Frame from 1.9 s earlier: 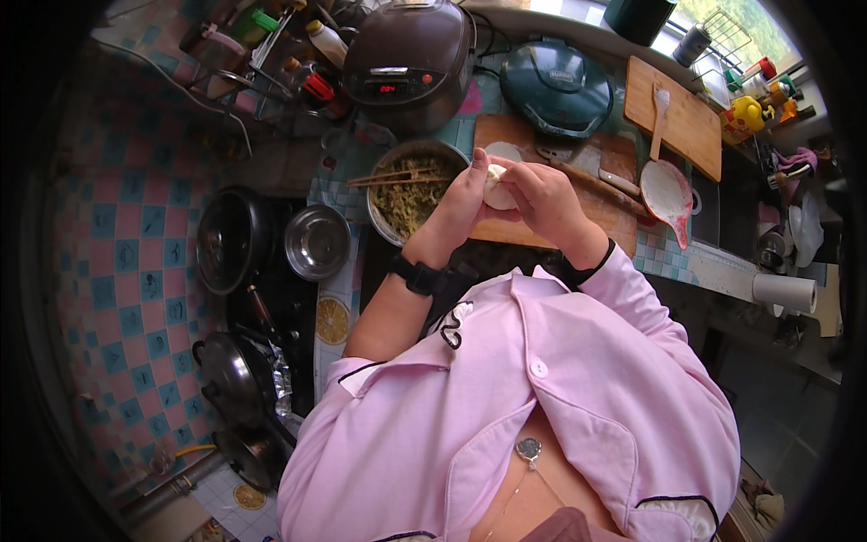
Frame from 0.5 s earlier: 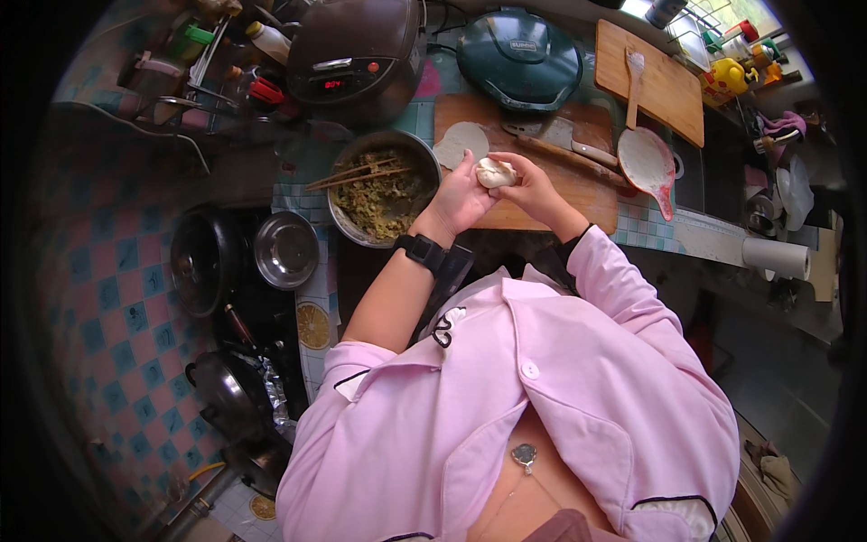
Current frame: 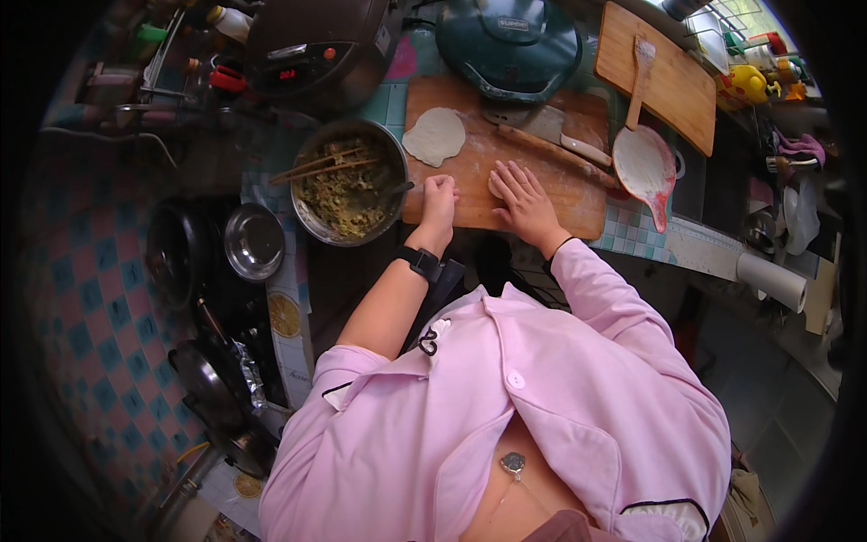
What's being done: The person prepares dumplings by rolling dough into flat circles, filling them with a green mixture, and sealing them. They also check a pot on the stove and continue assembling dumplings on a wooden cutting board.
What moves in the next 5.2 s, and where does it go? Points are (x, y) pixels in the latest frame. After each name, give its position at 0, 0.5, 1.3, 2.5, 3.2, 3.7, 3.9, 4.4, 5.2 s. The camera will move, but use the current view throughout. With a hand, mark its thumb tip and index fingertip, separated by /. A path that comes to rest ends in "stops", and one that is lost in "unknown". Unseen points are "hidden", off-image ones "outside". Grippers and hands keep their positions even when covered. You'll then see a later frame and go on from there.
round filled dumpling: (482, 177) (495, 182) (463, 150) (451, 129) stops
round dough wrapper / dumpling: (435, 135) (436, 134) (428, 118) (237, 275) (256, 264) (295, 265) (295, 264) (279, 265) (283, 233)
metal spoon: (397, 190) (397, 190) hidden (411, 180) (393, 188) (381, 194) (380, 196) (383, 193) (316, 212)
left hand: (448, 176)/(449, 177) (433, 147)/(434, 153) (395, 125)/(403, 116) (231, 259)/(259, 210) (269, 221)/(283, 202) (307, 226)/(322, 211) (310, 225)/(324, 211) (294, 229)/(307, 209) (286, 192)/(316, 169)
right hand: (498, 211)/(493, 172) (506, 215)/(489, 186) (486, 171)/(461, 158) (417, 172)/(426, 155) (389, 169)/(389, 168) (380, 188)/(377, 188) (379, 193)/(375, 193) (401, 153)/(388, 165) (342, 237)/(317, 231)

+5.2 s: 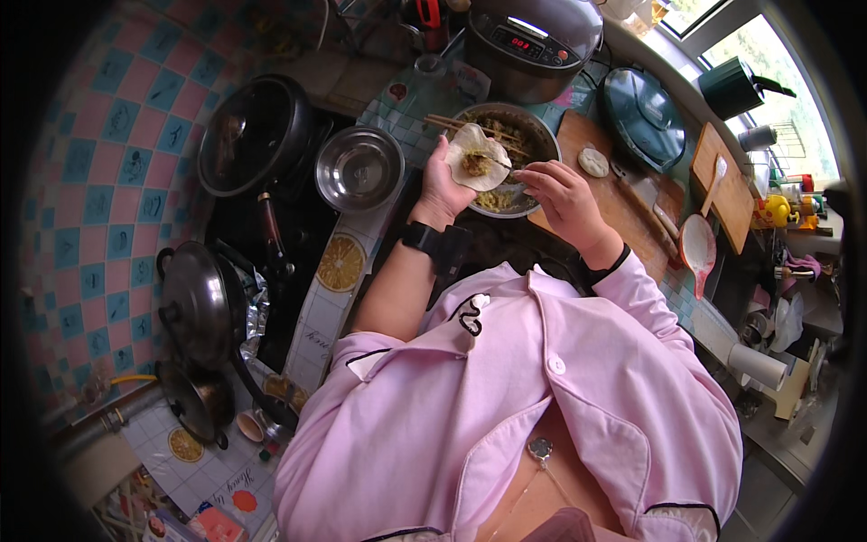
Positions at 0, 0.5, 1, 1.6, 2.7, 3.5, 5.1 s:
round dough wrapper / dumpling: (477, 159) (464, 162) (435, 175) (438, 184) (462, 164) (465, 166) (603, 207)
metal spoon: (496, 163) (498, 189) (510, 177) (512, 189) (489, 162) (539, 192) hidden
left hand: (439, 136)/(479, 132) (426, 140)/(465, 134) (403, 159)/(431, 149) (407, 165)/(436, 157) (423, 143)/(463, 134) (427, 144)/(464, 137) (609, 234)/(612, 205)
right hand: (529, 193)/(518, 174) (519, 198)/(506, 181) (533, 172)/(527, 172) (543, 178)/(530, 186) (537, 176)/(526, 167) (556, 182)/(554, 178) (612, 210)/(614, 201)

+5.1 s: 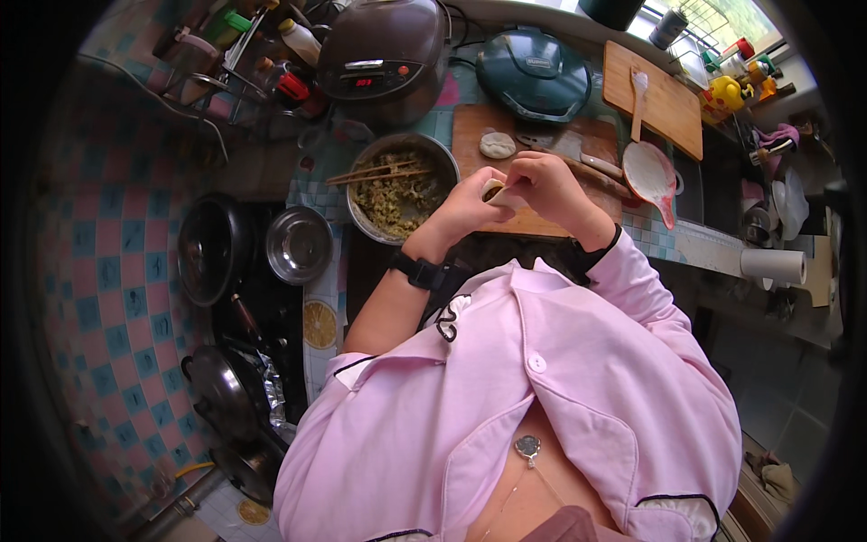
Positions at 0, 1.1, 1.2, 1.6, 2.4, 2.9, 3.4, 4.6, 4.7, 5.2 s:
round dough wrapper / dumpling: (499, 194) (489, 166) (489, 169) (495, 176) (494, 179) (483, 143) (491, 165) (491, 180) (491, 183) (493, 199)
left hand: (515, 216)/(511, 186) (495, 183)/(487, 151) (496, 184)/(492, 155) (504, 189)/(503, 165) (512, 196)/(504, 168) (467, 128)/(488, 121) (474, 143)/(503, 145) (463, 131)/(500, 170) (466, 132)/(501, 172) (483, 143)/(508, 186)
right hand: (508, 192)/(507, 182) (514, 167)/(517, 158) (515, 169)/(515, 158) (518, 176)/(520, 163) (510, 185)/(515, 178) (506, 172)/(502, 148) (515, 167)/(516, 158) (517, 174)/(518, 165) (514, 175)/(515, 166) (510, 195)/(502, 184)

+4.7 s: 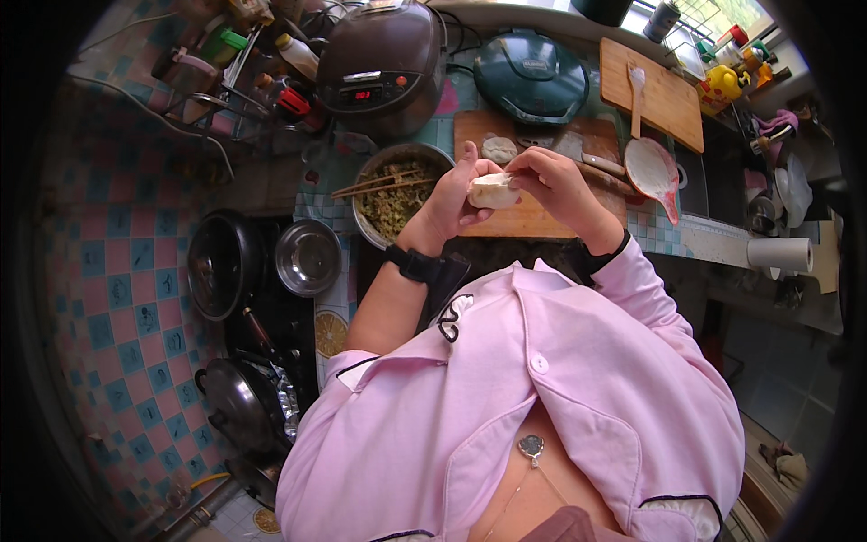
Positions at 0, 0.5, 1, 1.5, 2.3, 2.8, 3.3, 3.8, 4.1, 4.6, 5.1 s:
round dough wrapper / dumpling: (493, 190) (496, 205) (501, 205) (522, 191) (515, 191) (520, 198) (522, 195) stops
wooden rolling pin: (599, 176) (599, 176) (599, 176) (599, 176) (599, 176) (599, 176) (632, 136) (568, 165) (552, 147) (551, 165) (559, 191)
left hand: (466, 141)/(503, 178) (483, 151)/(510, 191) (485, 152)/(511, 191) (510, 173)/(525, 186) (524, 229)/(509, 191) (534, 219)/(524, 180) (523, 206)/(510, 172) (509, 213)/(493, 178) (508, 183)/(488, 150) (508, 207)/(488, 174) (505, 197)/(496, 186)
right hand: (516, 181)/(515, 172) (512, 200)/(504, 190) (507, 204)/(506, 188) (527, 193)/(527, 187) (525, 233)/(516, 197) (563, 199)/(562, 164) (581, 190)/(579, 167) (540, 206)/(539, 192) (533, 173)/(537, 162) (532, 192)/(539, 160) (552, 221)/(537, 201)

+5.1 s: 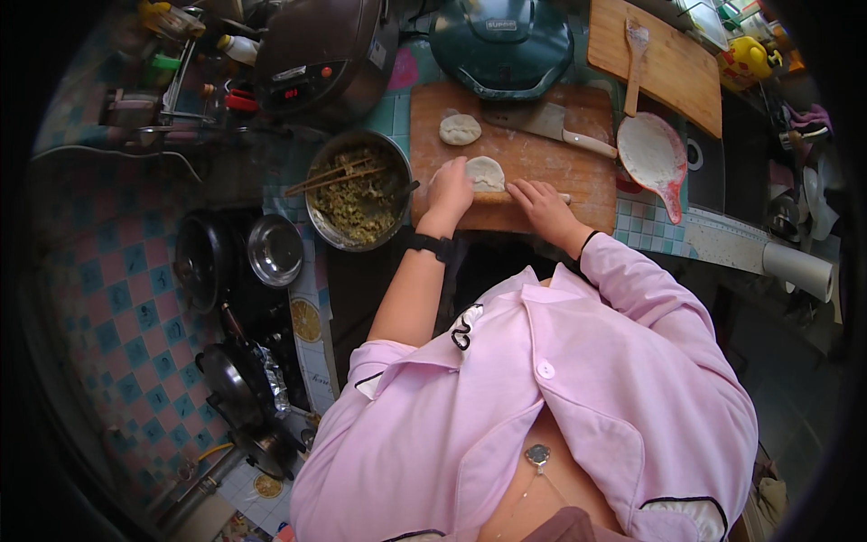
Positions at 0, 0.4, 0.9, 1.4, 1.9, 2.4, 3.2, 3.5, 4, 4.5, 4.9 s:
round dough wrapper / dumpling: (484, 175) (485, 185) (493, 186) (493, 186) (493, 186) (499, 193) (434, 107) stops
wooden rolling pin: (500, 198) (565, 207) (563, 174) (502, 171) (516, 196) (561, 163) (558, 165) (565, 171) stops
light bamboo cutting board: (656, 62) (656, 62) (656, 62) (656, 62) (656, 62) (656, 62) (656, 62) (656, 62) (656, 62) (658, 68) (612, 34)
wooden spatula: (634, 68) (634, 68) (634, 68) (634, 68) (634, 68) (634, 68) (634, 68) (634, 68) (634, 68) (639, 76) (572, 64)
left hand: (473, 180)/(463, 167) (484, 186)/(472, 172) (488, 212)/(494, 193) (481, 163)/(461, 132) (487, 218)/(475, 186) (496, 187)/(484, 174) (430, 116)/(415, 117) (475, 95)/(436, 72) (584, 58)/(556, 58) (601, 68)/(590, 62) (536, 71)/(524, 60)
right hand: (527, 208)/(510, 185) (594, 219)/(580, 198) (592, 198)/(586, 174) (512, 163)/(510, 141) (552, 204)/(537, 183) (580, 188)/(577, 164) (598, 207)/(604, 190) (652, 202)/(666, 190) (721, 145)/(717, 144) (713, 129)/(706, 121) (700, 69)/(686, 63)

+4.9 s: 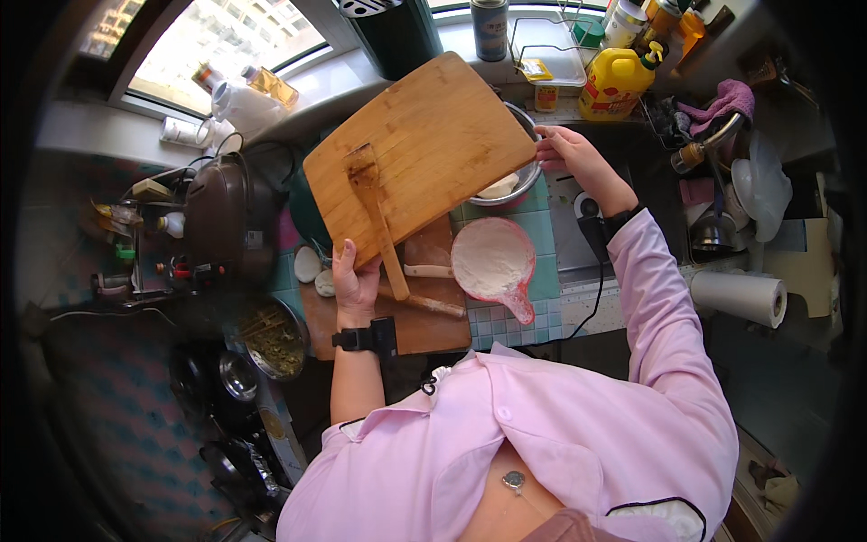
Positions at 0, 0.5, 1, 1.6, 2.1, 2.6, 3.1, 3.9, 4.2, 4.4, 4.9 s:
light bamboo cutting board: (417, 159) (347, 210) (382, 215) (478, 151) stops
wooden spatula: (378, 217) (327, 271) (358, 268) (451, 185) stops
large lump of dough: (499, 186) (474, 173) (498, 133) (627, 199) (522, 270) (359, 325) (364, 323) (359, 318) (372, 328) (355, 310) (371, 337)
left hand: (346, 240)/(346, 223) (303, 301)/(292, 282) (332, 290)/(326, 271) (417, 189)/(414, 181) (391, 232)/(396, 224) (359, 326)/(351, 309) (397, 336)/(382, 305) (390, 320)/(381, 294) (400, 358)/(384, 324) (388, 314)/(367, 283) (397, 360)/(376, 329)
right hand: (539, 135)/(530, 131) (486, 190)/(484, 163) (517, 124)/(506, 133) (663, 208)/(624, 184) (547, 294)/(517, 240) (384, 329)/(382, 307) (448, 299)/(444, 280) (380, 327)/(375, 298) (395, 351)/(387, 322) (379, 305)/(370, 281) (394, 353)/(380, 329)

